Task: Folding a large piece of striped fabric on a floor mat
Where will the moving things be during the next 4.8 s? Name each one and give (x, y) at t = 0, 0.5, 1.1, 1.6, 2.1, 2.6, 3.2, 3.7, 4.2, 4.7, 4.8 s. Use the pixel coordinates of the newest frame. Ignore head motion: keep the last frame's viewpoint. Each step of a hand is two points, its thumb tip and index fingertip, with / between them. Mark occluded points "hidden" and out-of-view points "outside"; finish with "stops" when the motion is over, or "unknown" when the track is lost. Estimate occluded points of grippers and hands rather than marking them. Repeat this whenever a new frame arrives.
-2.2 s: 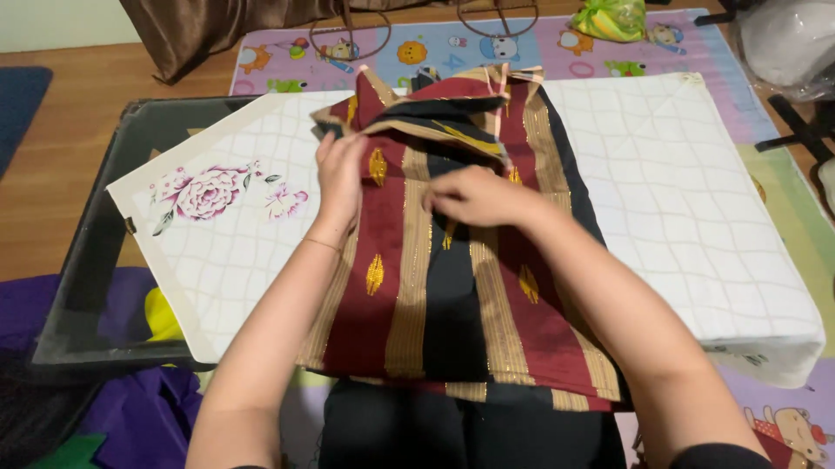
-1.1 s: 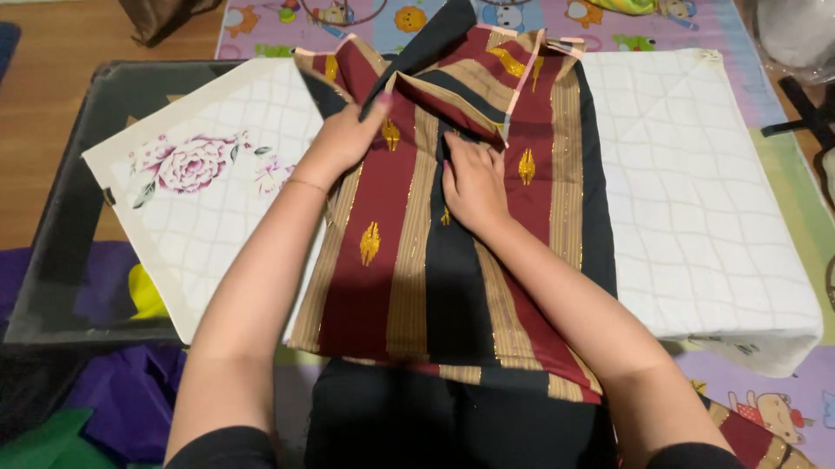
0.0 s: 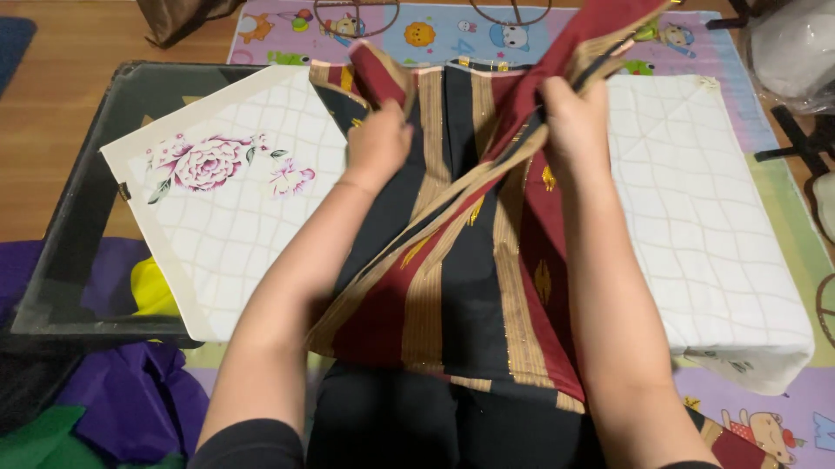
red, black and gold striped fabric: (463, 228) (450, 222) (451, 220) (456, 224) (458, 232) (448, 233) (440, 227) (417, 225) (456, 247) (460, 200) (462, 207)
left hand: (403, 132)/(393, 123) (316, 157)/(308, 154) (342, 207)/(350, 189) (372, 220)/(378, 198) (286, 250)/(288, 229) (294, 258)/(299, 241) (277, 296)/(301, 289) (320, 236)/(262, 216) (338, 212)/(291, 156) (339, 143)/(297, 117) (343, 135)/(301, 116)
right hand: (552, 88)/(544, 81) (541, 76)/(531, 57) (519, 78)/(513, 57) (469, 93)/(468, 85) (347, 130)/(363, 102) (379, 112)/(382, 78) (331, 160)/(330, 104) (450, 147)/(459, 133) (573, 158)/(586, 163) (603, 145)/(600, 154) (604, 148)/(601, 161)

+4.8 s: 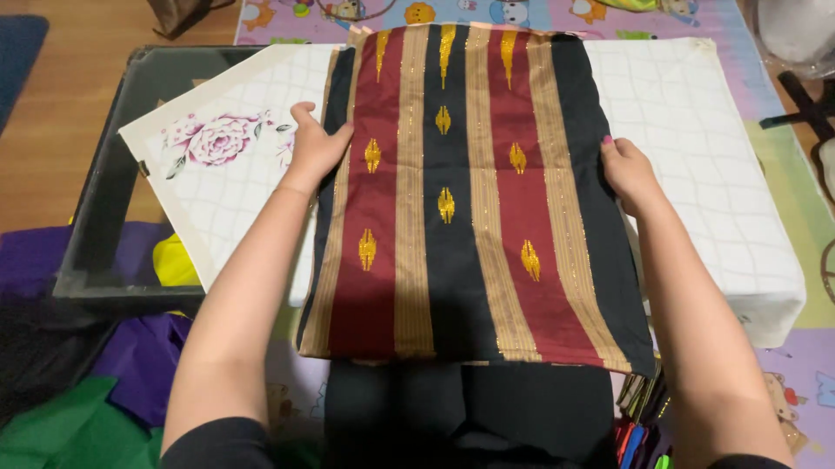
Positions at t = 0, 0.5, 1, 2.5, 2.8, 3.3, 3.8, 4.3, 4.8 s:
red, black and gold striped fabric: (467, 193) (464, 202) (461, 211) (452, 185) (450, 201) (454, 199) (460, 200) stops
left hand: (353, 123)/(313, 105) (342, 135)/(331, 113) (590, 206)/(586, 165) (546, 150)/(551, 138) (450, 58)/(440, 38) (366, 32)/(359, 38) (359, 28)/(360, 19) (351, 24)/(349, 35) (445, 83)/(439, 60)
right hand: (605, 134)/(602, 148) (591, 168)/(613, 170) (583, 103)/(576, 90) (555, 49)/(556, 43) (524, 66)/(526, 47) (523, 67)/(532, 48) (524, 73)/(536, 53) (524, 73)/(536, 53) (508, 76)/(512, 55)

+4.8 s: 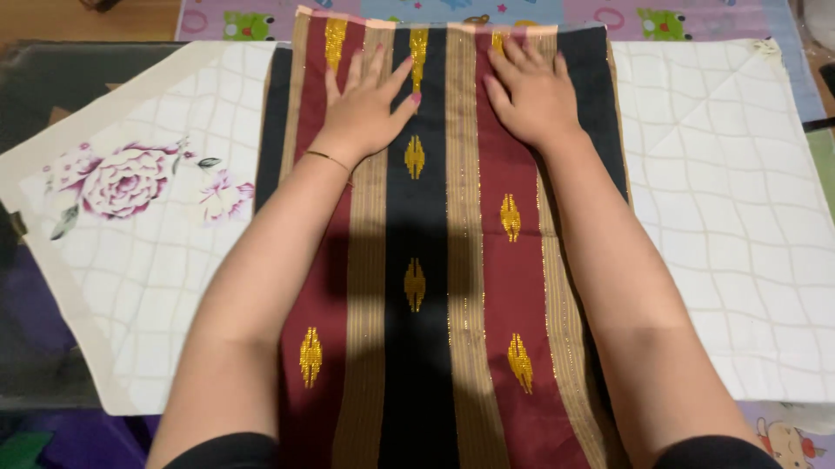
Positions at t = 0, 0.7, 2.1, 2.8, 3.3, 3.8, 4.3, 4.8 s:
red, black and gold striped fabric: (441, 241) (445, 219) (449, 280) (441, 297) (449, 292) (456, 266) (463, 248) (460, 259)
left hand: (413, 91)/(403, 54) (316, 261)/(308, 215) (318, 251)/(273, 247) (267, 279)/(254, 260) (267, 259)/(263, 233) (323, 216)/(319, 152) (398, 193)/(374, 148) (404, 142)/(379, 103)
right hand: (496, 76)/(501, 44) (614, 251)/(611, 206) (611, 230)/(635, 226) (606, 235)/(621, 240) (637, 221)/(638, 221) (591, 189)/(592, 156) (570, 166)/(586, 129) (514, 138)/(523, 104)

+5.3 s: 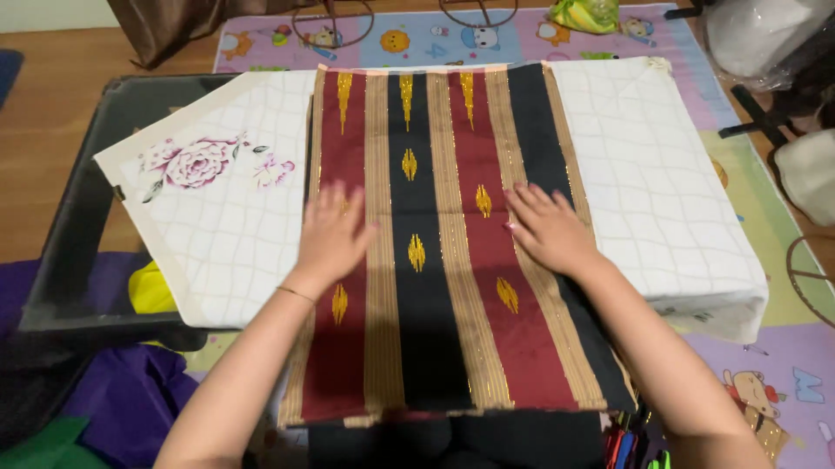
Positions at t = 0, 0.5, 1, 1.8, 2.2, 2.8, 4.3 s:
red, black and gold striped fabric: (446, 232) (440, 199) (443, 215) (438, 183) (438, 178) (432, 203) (437, 231)
left hand: (377, 221)/(361, 187) (335, 172)/(302, 165) (320, 185)/(316, 186) (323, 156)/(301, 149) (318, 238)/(282, 202) (286, 289)/(299, 279) (238, 331)/(311, 295)
right hand: (511, 220)/(507, 191) (559, 158)/(577, 158) (565, 165)/(560, 163) (558, 154)/(565, 160) (573, 228)/(593, 186) (591, 266)/(587, 243) (622, 300)/(585, 272)

